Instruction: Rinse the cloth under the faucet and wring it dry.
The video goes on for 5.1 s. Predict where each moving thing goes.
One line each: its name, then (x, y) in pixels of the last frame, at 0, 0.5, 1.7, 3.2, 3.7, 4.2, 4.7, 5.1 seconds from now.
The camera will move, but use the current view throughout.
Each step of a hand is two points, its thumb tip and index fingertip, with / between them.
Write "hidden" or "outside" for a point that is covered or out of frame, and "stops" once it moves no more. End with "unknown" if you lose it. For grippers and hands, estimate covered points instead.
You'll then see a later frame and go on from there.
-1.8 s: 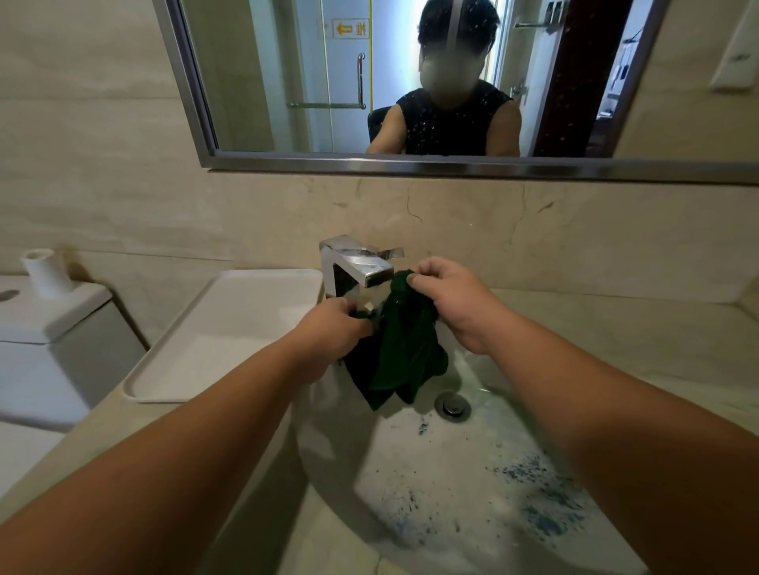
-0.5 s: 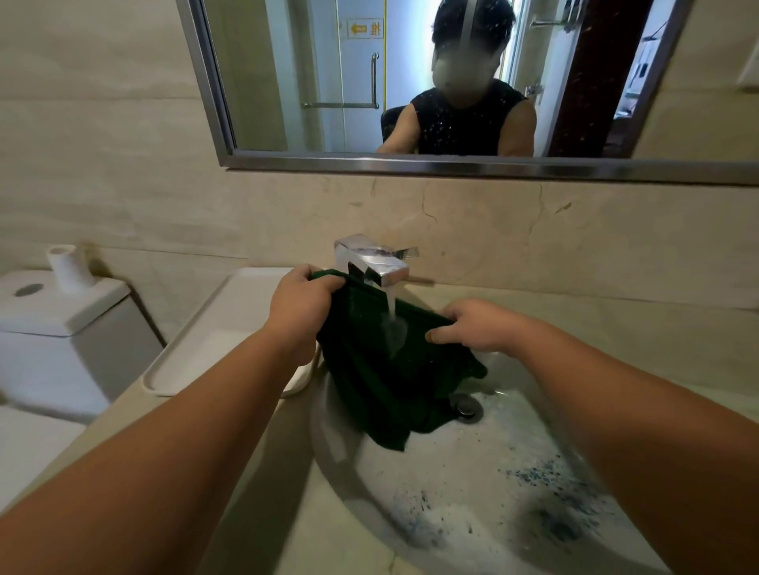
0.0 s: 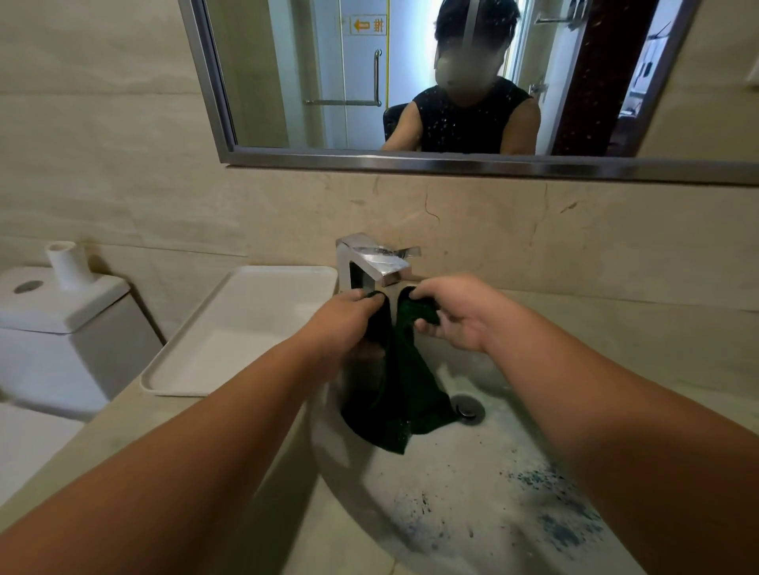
dark green cloth: (398, 379) (404, 394) (407, 353) (442, 335) (422, 353) (388, 337) (419, 351) (463, 357)
left hand: (381, 297)/(389, 304) (381, 309)/(401, 309) (406, 324)/(428, 330) (397, 338)/(379, 357) (405, 321)/(409, 321) (394, 310)/(406, 321) (389, 364)/(387, 354) (428, 333)/(420, 343)
right hand: (410, 299)/(405, 298) (386, 307)/(389, 297) (419, 314)/(402, 301) (507, 281)/(500, 300) (450, 324)/(446, 333) (378, 313)/(356, 329) (419, 291)/(414, 295) (500, 302)/(503, 311)

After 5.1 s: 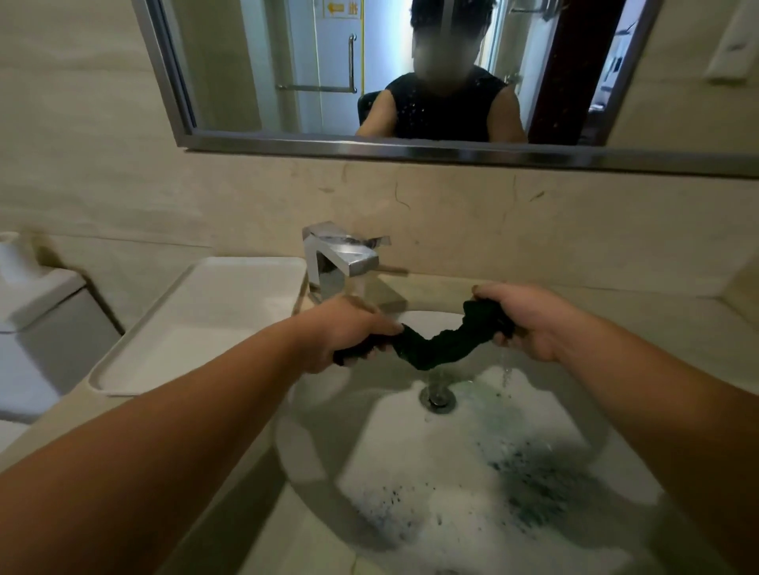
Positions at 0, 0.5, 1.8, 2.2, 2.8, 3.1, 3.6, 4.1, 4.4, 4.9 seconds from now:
dark green cloth: (433, 347) (464, 390) (404, 440) (452, 441) (421, 369) (418, 414) (462, 429) (398, 355) (360, 332) (367, 350)
left hand: (397, 323)/(390, 334) (464, 337)/(485, 362) (444, 477)/(436, 467) (440, 437)/(438, 415) (440, 385)/(450, 397) (461, 427)/(457, 469) (449, 455)/(431, 464) (387, 380)/(378, 357) (375, 326)/(368, 327) (370, 330)/(364, 329)
right hand: (469, 291)/(472, 301) (495, 341)/(465, 312) (443, 425)/(411, 348) (466, 503)/(477, 485) (472, 399)/(464, 305) (449, 380)/(400, 354) (483, 422)/(493, 428) (402, 384)/(405, 355) (375, 336)/(371, 306) (380, 291)/(381, 322)

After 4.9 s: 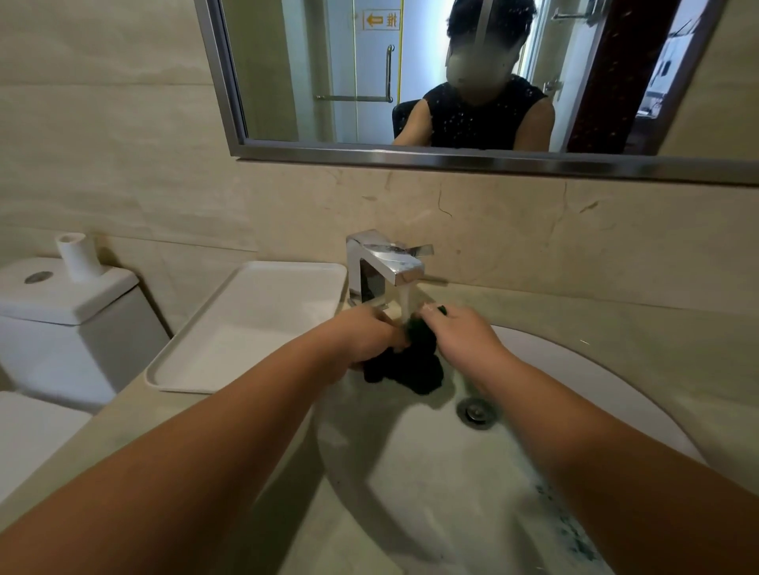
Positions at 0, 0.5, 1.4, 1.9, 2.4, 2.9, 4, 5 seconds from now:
dark green cloth: (408, 359) (422, 358) (409, 369) (416, 370) (431, 330) (428, 334) (409, 324) (488, 385)
left hand: (411, 340)/(405, 339) (397, 331)/(387, 326) (389, 296)/(405, 298) (386, 307)/(395, 314) (405, 372)/(405, 364) (392, 314)/(396, 317) (410, 333)/(419, 293) (515, 411)/(495, 354)
right hand: (423, 301)/(422, 332) (448, 260)/(439, 285) (423, 327)/(411, 304) (413, 317)/(401, 304) (477, 279)/(470, 260) (506, 296)/(512, 268) (427, 243)/(423, 243) (520, 336)/(514, 336)

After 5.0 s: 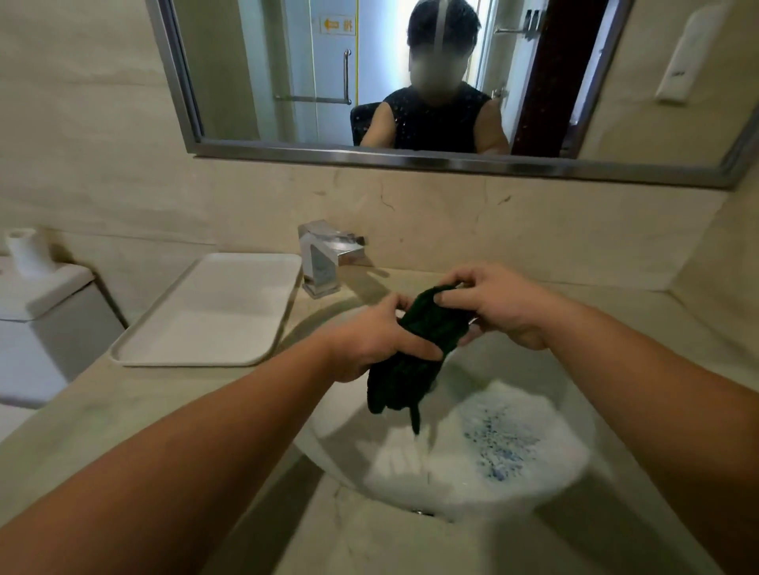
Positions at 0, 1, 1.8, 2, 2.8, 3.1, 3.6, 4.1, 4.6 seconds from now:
dark green cloth: (415, 344) (473, 328) (485, 355) (439, 307) (484, 344) (469, 354) (453, 288) (428, 280) (453, 361)
left hand: (434, 361)/(424, 321) (505, 306)/(500, 353) (468, 348)/(475, 318) (427, 308)/(422, 315) (475, 351)/(463, 349) (459, 347)/(452, 343) (443, 304)/(443, 293) (449, 312)/(449, 322) (427, 357)/(426, 364)
right hand: (438, 303)/(435, 302) (496, 361)/(491, 274) (474, 384)/(466, 367) (450, 315)/(453, 293) (503, 354)/(513, 363) (485, 377)/(502, 376) (464, 325)/(461, 292) (473, 270)/(427, 238) (469, 363)/(470, 370)

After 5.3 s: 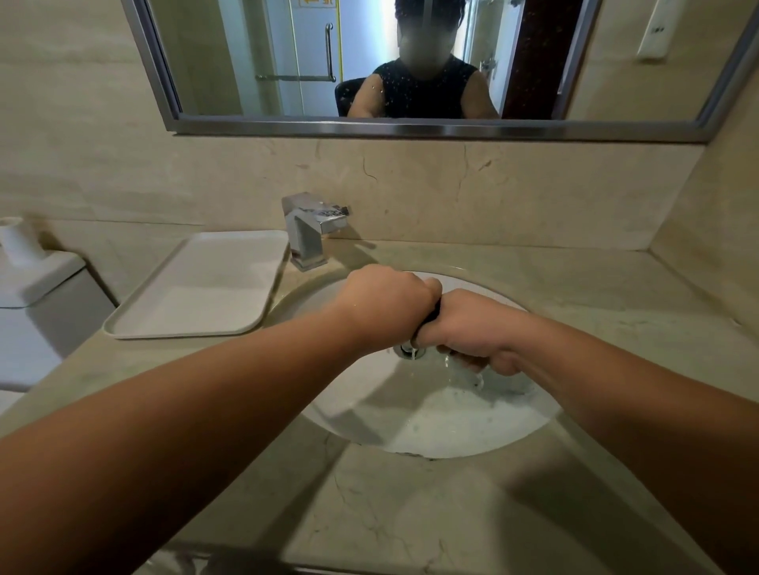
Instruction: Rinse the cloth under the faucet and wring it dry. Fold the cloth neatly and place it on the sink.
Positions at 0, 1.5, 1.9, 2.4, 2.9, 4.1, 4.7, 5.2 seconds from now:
dark green cloth: (431, 314) (311, 316) (228, 307) (211, 334) (157, 282) (112, 340) (91, 254) (95, 472)
left hand: (407, 301)/(410, 294) (277, 280)/(299, 274) (193, 251)/(209, 263) (136, 259)/(162, 270) (91, 247)/(128, 260) outside/(27, 333) outside outside
right hand: (423, 347)/(433, 343) (311, 212)/(303, 229) (268, 234)/(253, 223) (219, 231)/(232, 240) (227, 147)/(213, 160) (126, 137)/(151, 168) (222, 108)/(192, 103) (263, 397)/(256, 406)

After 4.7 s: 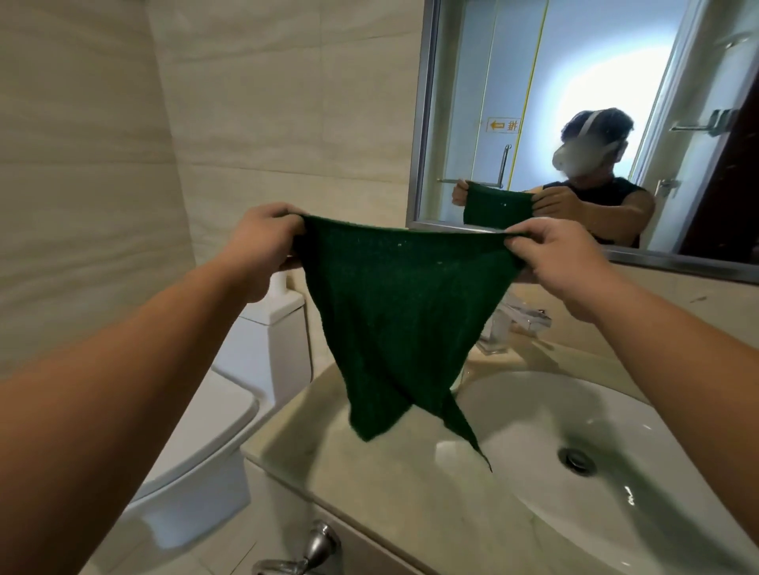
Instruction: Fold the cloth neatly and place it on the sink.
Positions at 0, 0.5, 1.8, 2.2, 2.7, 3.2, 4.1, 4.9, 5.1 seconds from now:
dark green cloth: (402, 318) (400, 469) (408, 453) (416, 419) (407, 425) (416, 335) (402, 443) (361, 432) (351, 432)
left hand: (300, 231)/(314, 230) (289, 442)/(306, 452) (329, 400)/(328, 390) (322, 364)/(314, 355) (320, 377)/(338, 382) (326, 322)/(343, 322) (340, 389)/(343, 384) (360, 388)/(373, 380) (336, 393)/(343, 387)
right hand: (506, 240)/(495, 237) (524, 459)/(512, 464) (472, 417)/(467, 410) (496, 394)/(495, 377) (483, 385)/(484, 387) (492, 342)/(490, 339) (471, 409)/(474, 419) (379, 357)/(371, 358) (362, 400)/(373, 400)

